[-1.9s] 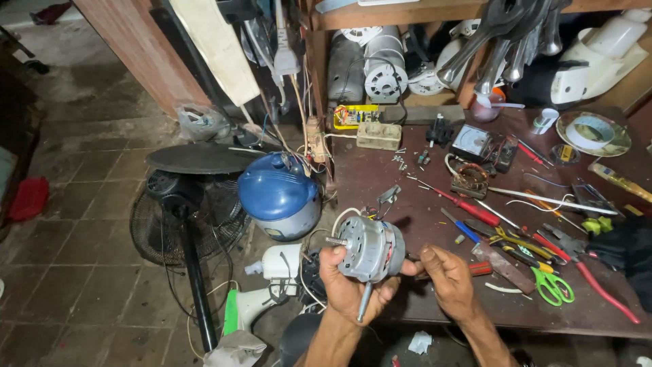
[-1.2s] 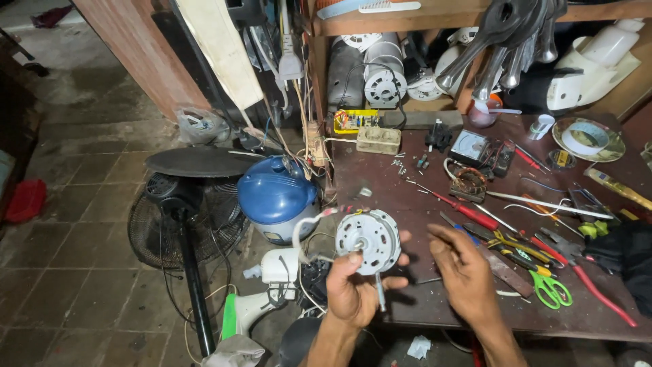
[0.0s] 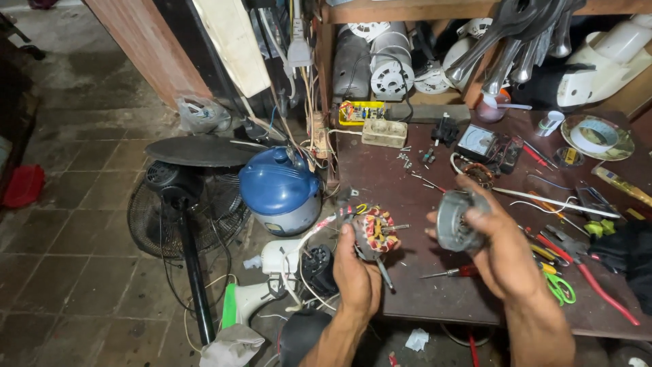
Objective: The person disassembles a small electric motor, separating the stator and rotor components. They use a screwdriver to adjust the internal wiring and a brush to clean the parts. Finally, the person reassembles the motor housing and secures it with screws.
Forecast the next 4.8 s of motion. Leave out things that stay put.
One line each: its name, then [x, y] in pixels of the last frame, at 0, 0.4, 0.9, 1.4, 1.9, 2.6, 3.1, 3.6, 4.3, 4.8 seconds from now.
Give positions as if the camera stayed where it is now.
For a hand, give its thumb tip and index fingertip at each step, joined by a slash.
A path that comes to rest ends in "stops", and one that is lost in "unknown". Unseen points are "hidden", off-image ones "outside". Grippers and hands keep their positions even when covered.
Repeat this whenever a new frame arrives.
electric motor body with windings, shaft and cable: [371, 232] [371, 230] [369, 230] [356, 223] [373, 223] [393, 231] [388, 226] [385, 227] [397, 194] [368, 178]
round gray metal motor end cover: [458, 220] [427, 241] [429, 242] stops
slim blue-handled blade tool: [465, 225] [465, 225] [465, 225] [465, 225] [465, 225] [465, 225] [450, 218] [508, 210] [488, 264] [480, 225]
left hand: [344, 227]/[370, 217] [343, 226]/[368, 217] [338, 224]/[367, 214] [342, 224]/[353, 205] [352, 227]/[370, 206] [404, 253]/[395, 217] [381, 242]/[384, 212] [375, 242]/[378, 218] [405, 206]/[398, 182] [347, 182]/[356, 166]
right hand: [469, 216]/[457, 181] [441, 222]/[426, 214] [441, 223]/[440, 213] [631, 226]/[626, 211] [640, 265]/[639, 249] [476, 209]/[470, 204] [464, 226]/[461, 219] [514, 173]/[510, 161] [467, 230]/[461, 213] [481, 224]/[468, 216]

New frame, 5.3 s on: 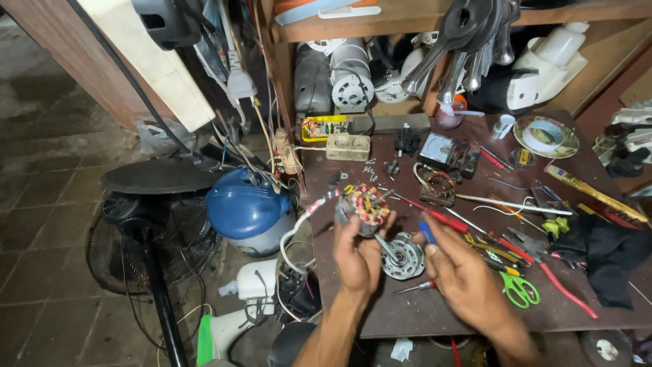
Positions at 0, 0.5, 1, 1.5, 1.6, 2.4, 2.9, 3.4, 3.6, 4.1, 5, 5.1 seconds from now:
electric motor body with windings, shaft and cable: [364, 209] [373, 217] [371, 216] [367, 215] [366, 214] [364, 221] [363, 225] [363, 226] [364, 225] [373, 223] stops
slim blue-handled blade tool: [428, 233] [409, 241] [408, 240] [401, 239] [406, 247] [407, 251] [409, 255] [408, 257] [409, 256] [409, 254] [413, 257] [414, 258]
left hand: [357, 218]/[359, 199] [374, 227]/[370, 203] [373, 230]/[370, 206] [372, 229]/[365, 208] [371, 231]/[364, 211] [377, 241]/[354, 207] [379, 249]/[339, 209] [385, 245]/[340, 213] [384, 245]/[340, 211] [379, 238]/[372, 211] [387, 246]/[359, 212] [389, 246]/[356, 213]
right hand: [429, 251]/[424, 212] [410, 244]/[399, 221] [406, 243]/[396, 219] [400, 244]/[393, 218] [398, 245]/[393, 219] [400, 248]/[393, 221] [400, 252]/[392, 225] [401, 252]/[392, 225] [400, 252]/[391, 225] [406, 256]/[399, 227] stops

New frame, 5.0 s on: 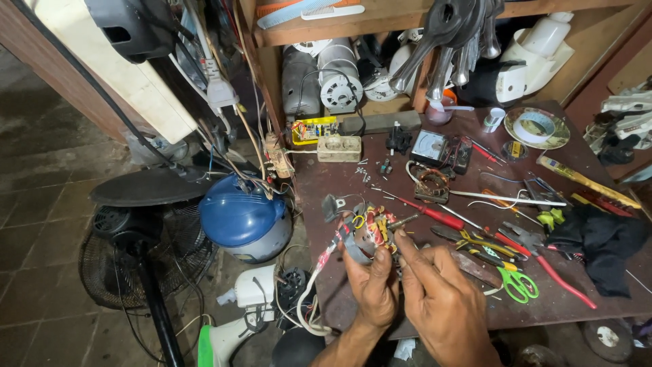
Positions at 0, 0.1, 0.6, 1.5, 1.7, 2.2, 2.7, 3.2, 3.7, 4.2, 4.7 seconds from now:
slim blue-handled blade tool: [410, 260] [411, 260] [410, 255] [407, 246] hidden hidden hidden [406, 246] [404, 251] [406, 256] [409, 256]
left hand: [382, 252]/[353, 217] [384, 252]/[350, 218] [385, 251]/[348, 216] [400, 246]/[373, 221] [398, 242]/[373, 224] [395, 241]/[370, 225] [398, 240]/[372, 220] [396, 238]/[373, 225] [388, 239]/[366, 224] [387, 240]/[366, 225] [391, 239]/[372, 226]
right hand: [406, 263]/[398, 234] [407, 261]/[396, 232] [405, 263]/[399, 231] [406, 260]/[406, 224] [410, 259]/[402, 230] [406, 256]/[397, 235] [404, 258]/[399, 233] [402, 259]/[409, 208] [399, 261]/[406, 211] [398, 262]/[405, 214] [401, 261]/[410, 210]

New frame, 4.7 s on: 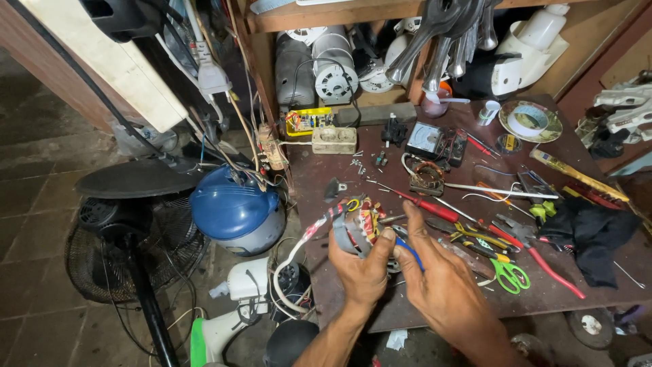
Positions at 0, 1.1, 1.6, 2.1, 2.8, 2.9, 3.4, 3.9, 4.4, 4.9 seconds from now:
slim blue-handled blade tool: [406, 249] [411, 240] [409, 245] [413, 246] [437, 245] [437, 242] [439, 230] [441, 219] [453, 229] [492, 221]
left hand: [389, 232]/[369, 219] [396, 232]/[369, 213] [392, 232]/[365, 215] [394, 233]/[368, 220] [401, 233]/[374, 209] [399, 234]/[376, 212] [399, 235]/[359, 205] [400, 239]/[391, 240] [384, 240]/[375, 215] [372, 235]/[361, 217]
right hand: [398, 254]/[407, 203] [404, 253]/[413, 197] [402, 254]/[410, 203] [404, 254]/[412, 205] [416, 265]/[397, 221] [419, 263]/[395, 222] [422, 245]/[399, 211] [440, 224]/[414, 207] [395, 242]/[397, 221] [440, 230]/[443, 223]

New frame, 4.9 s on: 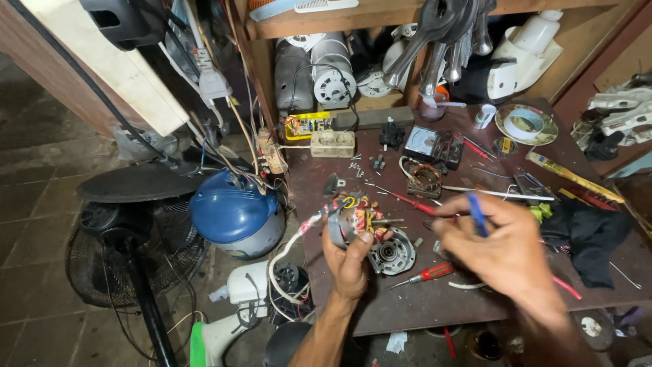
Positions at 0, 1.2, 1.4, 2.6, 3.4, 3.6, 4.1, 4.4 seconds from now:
electric motor body with windings, shaft and cable: [352, 222] [323, 219] [318, 216] [347, 222] [360, 227] [350, 224] [343, 223] [343, 223]
round gray metal motor end cover: [391, 252] [391, 252] [391, 252] [420, 222] [424, 216] [425, 221] [421, 241] [420, 246]
slim blue-handled blade tool: [477, 214] [480, 214] [500, 231] stops
left hand: [368, 234]/[358, 218] [296, 215]/[327, 196] [288, 211]/[320, 196] [308, 213]/[343, 203] [329, 224]/[362, 208] [315, 223]/[352, 207] [307, 221]/[343, 203] [307, 221]/[342, 204]
right hand: [435, 229]/[438, 222] [486, 226]/[493, 216] [440, 243]/[451, 232] [457, 223]/[429, 207] [457, 217]/[426, 197] [460, 219]/[424, 203] [462, 245]/[426, 219] [460, 257]/[427, 224]

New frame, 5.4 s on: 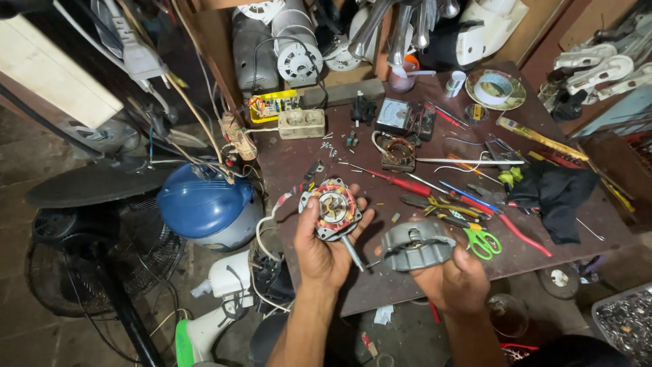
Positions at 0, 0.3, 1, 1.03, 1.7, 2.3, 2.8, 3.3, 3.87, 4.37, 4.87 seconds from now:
electric motor body with windings, shaft and cable: [332, 209] [330, 208] [330, 209] [330, 209] [350, 246] [336, 237] [350, 227] [359, 218] [354, 215] [356, 216] [361, 219]
round gray metal motor end cover: [418, 246] [420, 247] [412, 231] [413, 232] [405, 255] [404, 222] stops
left hand: [315, 201]/[338, 187] [312, 200]/[336, 187] [328, 197]/[338, 191] [325, 198]/[340, 191] [323, 245]/[363, 215] [312, 238]/[340, 208] [327, 227]/[349, 206] [338, 219]/[358, 198] [333, 218]/[353, 196] [335, 216]/[353, 195] [341, 217]/[363, 193]
right hand: [456, 250]/[412, 222] [458, 243]/[414, 224] [443, 219]/[411, 212] [443, 220]/[411, 214] [433, 215]/[396, 235] [559, 359]/[569, 328] [521, 342]/[534, 332] [512, 338]/[511, 332] [516, 339]/[514, 329] [528, 335]/[525, 324] [489, 317]/[486, 312]

